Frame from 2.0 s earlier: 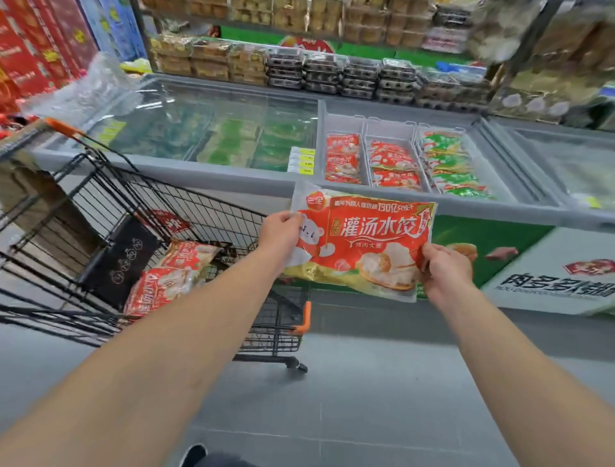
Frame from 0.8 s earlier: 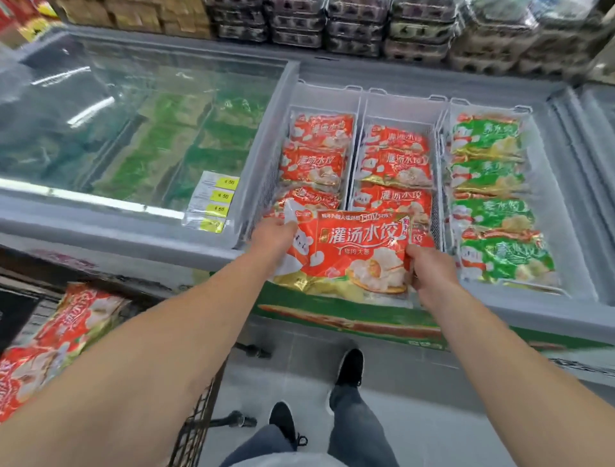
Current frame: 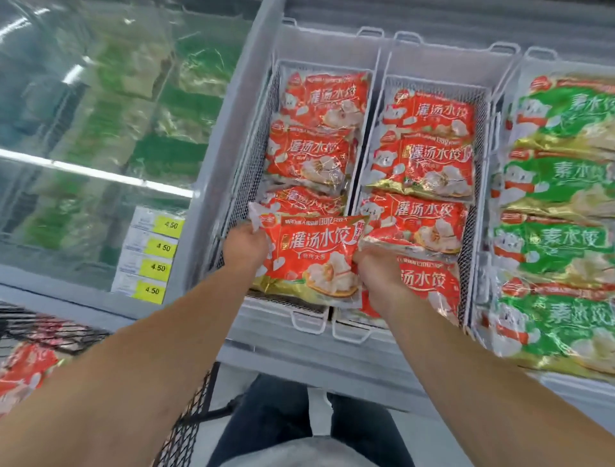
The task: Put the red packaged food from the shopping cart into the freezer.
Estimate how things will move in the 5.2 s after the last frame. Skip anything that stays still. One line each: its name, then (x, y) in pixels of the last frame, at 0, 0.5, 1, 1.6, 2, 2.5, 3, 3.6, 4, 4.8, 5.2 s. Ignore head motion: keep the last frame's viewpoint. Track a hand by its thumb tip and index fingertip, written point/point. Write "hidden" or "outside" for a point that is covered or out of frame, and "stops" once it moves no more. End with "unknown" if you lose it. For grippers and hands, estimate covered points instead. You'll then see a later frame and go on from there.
red and gold dumpling bag: (307, 254) (293, 205) (298, 194) (296, 195) (294, 201) stops
left hand: (260, 233)/(264, 237) (260, 201)/(260, 197) (291, 232)/(284, 199) (282, 218)/(279, 211) (283, 235)/(277, 227) (243, 314)/(229, 288) outside outside outside outside outside
right hand: (355, 261)/(345, 263) (322, 211)/(323, 207) (311, 236)/(315, 203) (314, 234)/(315, 210) (316, 252)/(319, 239) (292, 326)/(297, 293) outside/(108, 465) outside outside outside/(9, 392) outside/(5, 390)

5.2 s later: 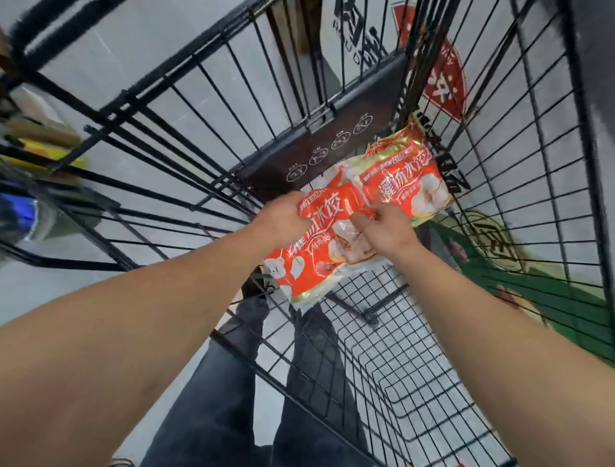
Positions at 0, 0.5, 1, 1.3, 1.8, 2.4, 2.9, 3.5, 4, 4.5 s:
red dumpling bag with clear edges: (315, 236) (354, 251) (358, 253) (372, 262) (446, 420) outside outside outside outside outside
right hand: (354, 215)/(357, 211) (407, 252)/(404, 252) (409, 263)/(404, 262) (426, 277)/(419, 274) (518, 465)/(504, 459) outside outside outside outside outside

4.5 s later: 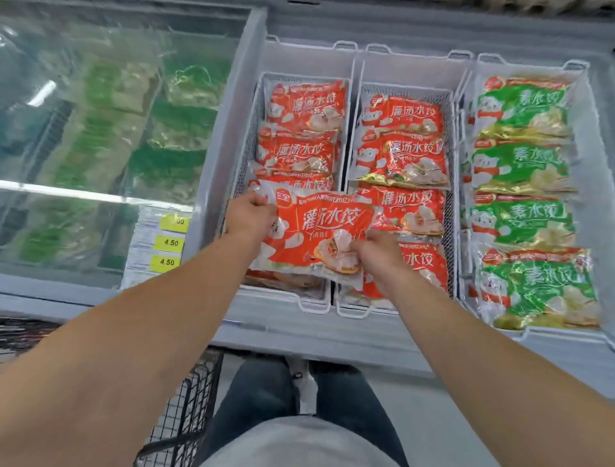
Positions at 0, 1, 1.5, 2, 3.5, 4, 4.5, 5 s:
red dumpling bag with clear edges: (312, 231) (299, 143) (299, 143) (294, 142) (289, 170) stops
left hand: (272, 208)/(269, 210) (277, 136)/(268, 127) (290, 169)/(279, 140) (294, 169)/(280, 151) outside outside outside outside
right hand: (350, 248)/(351, 250) (322, 151)/(325, 149) (319, 164)/(318, 130) (317, 172)/(320, 143) outside/(148, 431) outside outside (5, 449)/(18, 412)

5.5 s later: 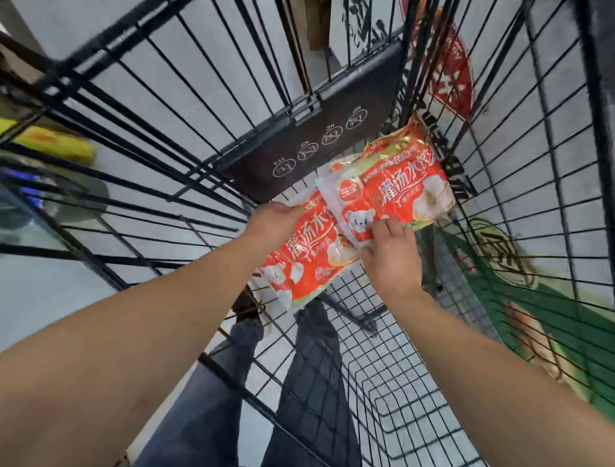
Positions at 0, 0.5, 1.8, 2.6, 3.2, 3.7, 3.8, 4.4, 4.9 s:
red and gold dumpling bag: (386, 190) (364, 207) (367, 283) outside outside outside outside outside outside
left hand: (314, 203)/(302, 227) (330, 221)/(333, 222) (302, 250)/(297, 260) unknown
right hand: (371, 251)/(375, 234) (330, 249)/(337, 252) (423, 333)/(418, 337) outside outside outside outside outside outside

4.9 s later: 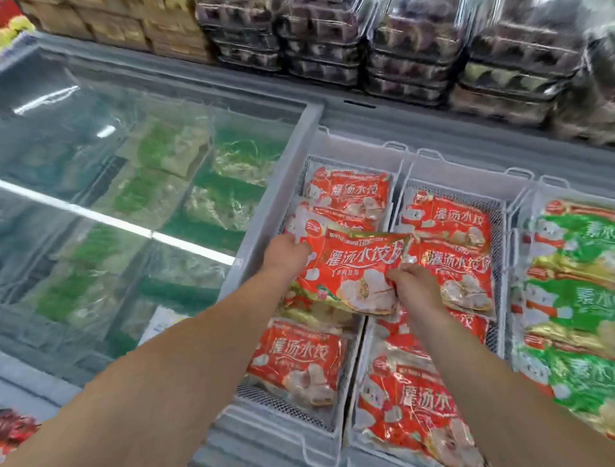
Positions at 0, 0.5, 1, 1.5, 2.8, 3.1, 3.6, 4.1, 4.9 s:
red and gold dumpling bag: (348, 265) (355, 185) (345, 184) (344, 194) stops
left hand: (306, 248)/(309, 252) (331, 182)/(321, 160) (335, 226)/(335, 198) (340, 254)/(332, 229) outside outside outside outside outside
right hand: (384, 269)/(388, 272) (370, 200)/(383, 187) (368, 224)/(369, 201) (380, 282)/(391, 254) outside outside outside outside outside

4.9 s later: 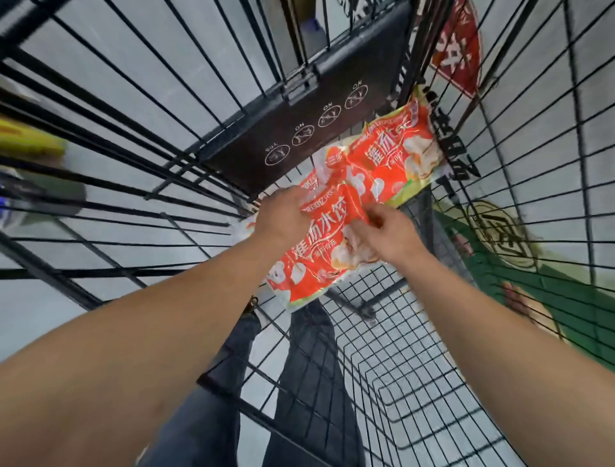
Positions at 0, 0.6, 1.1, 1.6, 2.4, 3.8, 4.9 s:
red dumpling bag with clear edges: (317, 241) (355, 237) (367, 236) (413, 318) outside outside outside
left hand: (301, 213)/(303, 194) (297, 219)/(284, 209) (313, 225)/(318, 225) (322, 272)/(331, 247) outside outside outside
right hand: (352, 221)/(356, 212) (409, 246)/(408, 244) (417, 254)/(415, 252) (470, 390)/(475, 391) outside outside outside

